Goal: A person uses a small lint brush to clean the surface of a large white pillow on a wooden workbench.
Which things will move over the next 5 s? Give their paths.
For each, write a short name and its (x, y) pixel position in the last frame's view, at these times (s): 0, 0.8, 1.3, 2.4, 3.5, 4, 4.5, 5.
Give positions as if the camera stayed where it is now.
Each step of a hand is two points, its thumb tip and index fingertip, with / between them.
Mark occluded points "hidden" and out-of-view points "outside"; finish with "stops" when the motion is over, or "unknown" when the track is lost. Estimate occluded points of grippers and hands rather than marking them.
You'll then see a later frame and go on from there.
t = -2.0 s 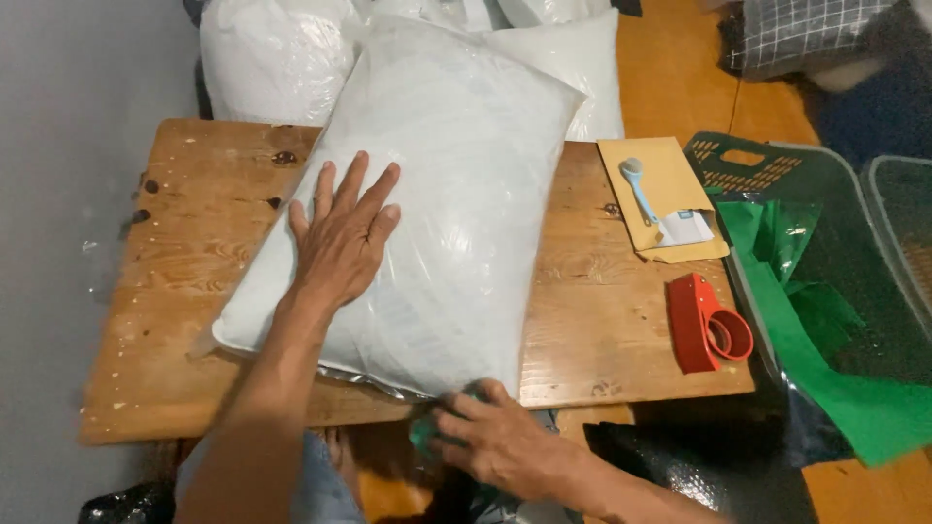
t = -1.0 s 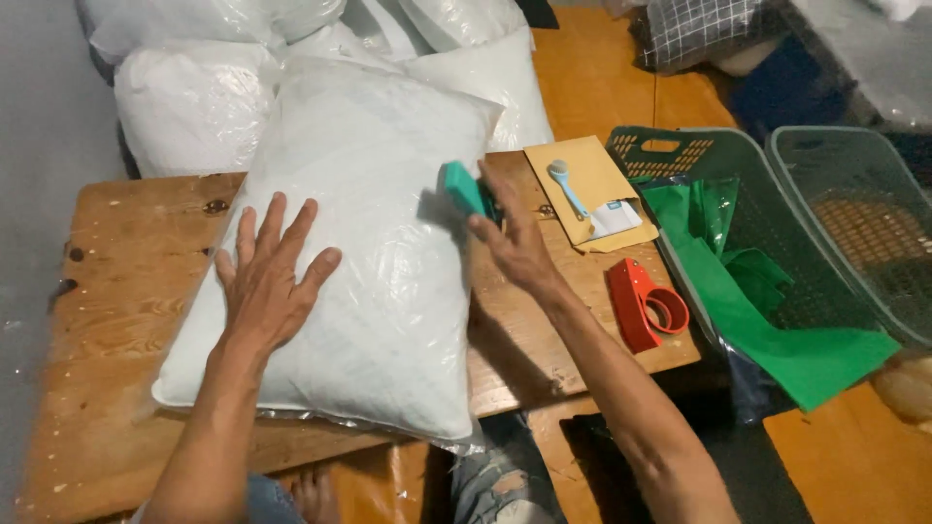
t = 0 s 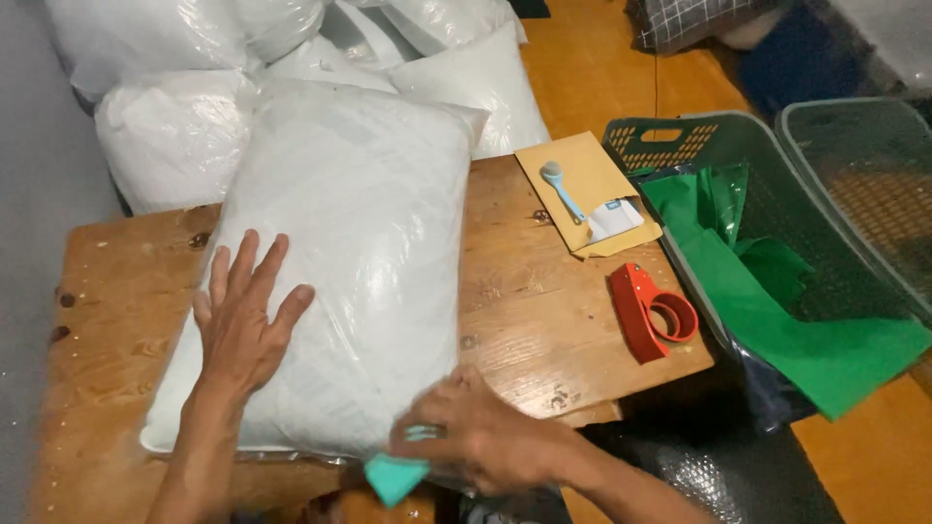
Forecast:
large white plastic-wrapped pillow: (328, 277) (326, 277) (332, 279) (306, 287) (311, 294) (299, 299) (294, 296) (281, 338)
teal lint brush: (399, 470) (483, 485) (439, 247) (343, 467) (455, 430) (332, 485) (514, 279) outside
left hand: (306, 286)/(285, 237) (295, 286)/(274, 240) (296, 282)/(274, 241) (337, 340)/(238, 297) (330, 341)/(235, 301) (330, 332)/(237, 291) (305, 339)/(236, 295) (276, 370)/(189, 301)
right hand: (426, 442)/(386, 425) (495, 486)/(469, 446) (441, 279)/(436, 236) (355, 484)/(330, 476) (457, 436)/(505, 395) (342, 498)/(358, 456) (491, 311)/(518, 271) outside

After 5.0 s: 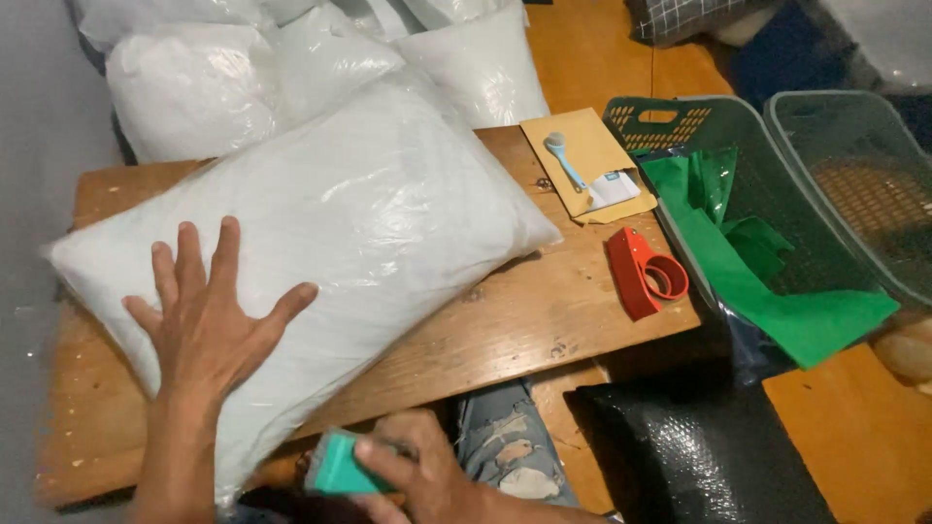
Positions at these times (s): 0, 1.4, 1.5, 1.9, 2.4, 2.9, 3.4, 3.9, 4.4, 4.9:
large white plastic-wrapped pillow: (313, 262) (315, 249) (308, 252) (302, 247) (295, 254) (283, 279) (274, 283) (285, 279) (296, 265) (300, 270)
teal lint brush: (347, 464) (328, 296) (385, 208) (362, 265) (319, 223) (253, 209) (335, 128) (406, 58) (461, 202) (453, 387)
left hand: (311, 285)/(227, 223) (324, 334)/(243, 249) (337, 335)/(244, 251) (364, 346)/(263, 273) (381, 362)/(282, 311) (383, 371)/(285, 328) (392, 383)/(296, 344) (387, 381)/(294, 337) (376, 372)/(273, 308) (338, 289)/(259, 215)
right hand: (364, 476)/(357, 448) (347, 304)/(318, 279) (391, 230)/(380, 195) (379, 289)/(364, 251) (337, 247)/(318, 205) (289, 233)/(255, 185) (329, 95)/(342, 107) (407, 93)/(388, 54) (469, 233)/(467, 180) (455, 404)/(473, 352)

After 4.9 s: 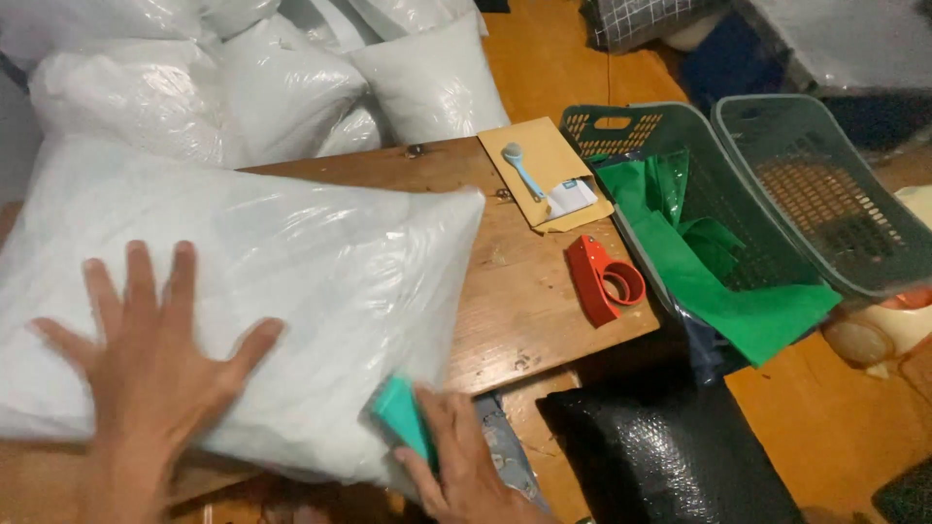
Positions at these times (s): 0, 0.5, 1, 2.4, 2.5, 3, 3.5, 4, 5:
large white plastic-wrapped pillow: (233, 306) (232, 295) (238, 291) (262, 300) (263, 303) (254, 300) (261, 297) (259, 296) (257, 307)
teal lint brush: (403, 418) (468, 232) (415, 222) (510, 225) (498, 221) (492, 298) (496, 309) (473, 236) (486, 248)
left hand: (274, 324)/(187, 249) (390, 360)/(308, 269) (393, 362)/(302, 278) (379, 364)/(300, 281) (372, 358)/(300, 279) (352, 328)/(312, 269) (358, 324)/(307, 261) (363, 325)/(311, 264) (350, 250)/(327, 216)
right hand: (407, 435)/(423, 380) (460, 257)/(462, 221) (418, 228)/(421, 225) (511, 238)/(519, 206) (501, 240)/(506, 203) (444, 341)/(476, 303) (506, 332)/(516, 292) (478, 239)/(472, 234) (483, 281)/(498, 240)

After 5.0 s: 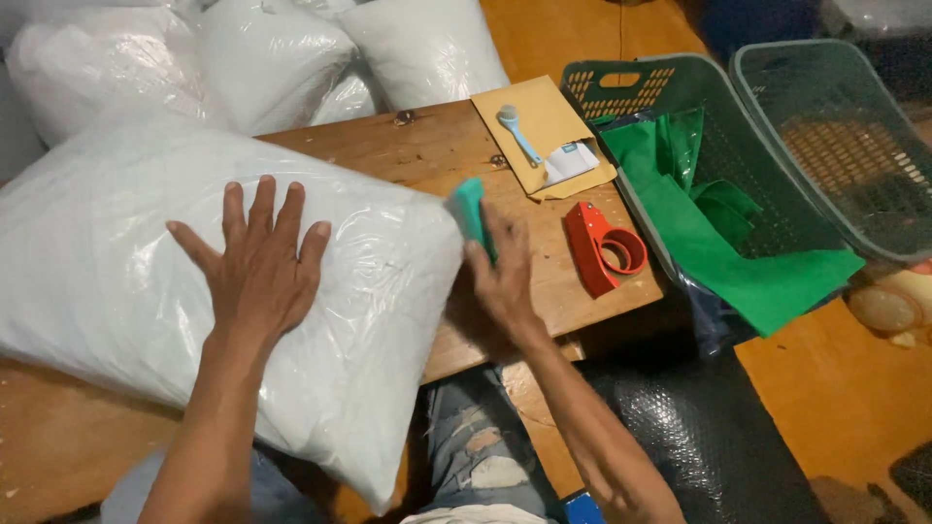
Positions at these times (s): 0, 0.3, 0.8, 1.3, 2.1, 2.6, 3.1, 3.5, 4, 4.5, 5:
large white plastic-wrapped pillow: (226, 284) (236, 273) (228, 270) (221, 260) (237, 257) (210, 259) (167, 257) (164, 270) (149, 246) (160, 240) (175, 236)
teal lint brush: (470, 218) (423, 321) (363, 426) (339, 413) (477, 229) (413, 257) (318, 392) (380, 293) (298, 342) (393, 478) (334, 464)
left hand: (320, 223)/(298, 188) (323, 206)/(301, 177) (321, 202)/(304, 174) (330, 190)/(313, 167) (336, 170)/(319, 155) (343, 168)/(325, 154) (365, 209)/(336, 150) (340, 275)/(326, 216) (333, 215)/(340, 190) (335, 211)/(344, 186) (336, 205)/(342, 180)
right hand: (468, 253)/(483, 209) (441, 350)/(442, 325) (398, 435)/(365, 415) (375, 419)/(341, 396) (466, 251)/(488, 218) (417, 293)/(416, 243) (350, 417)/(315, 394) (392, 335)/(376, 285) (357, 368)/(303, 366) (405, 407)/(383, 405) (386, 449)/(332, 444)

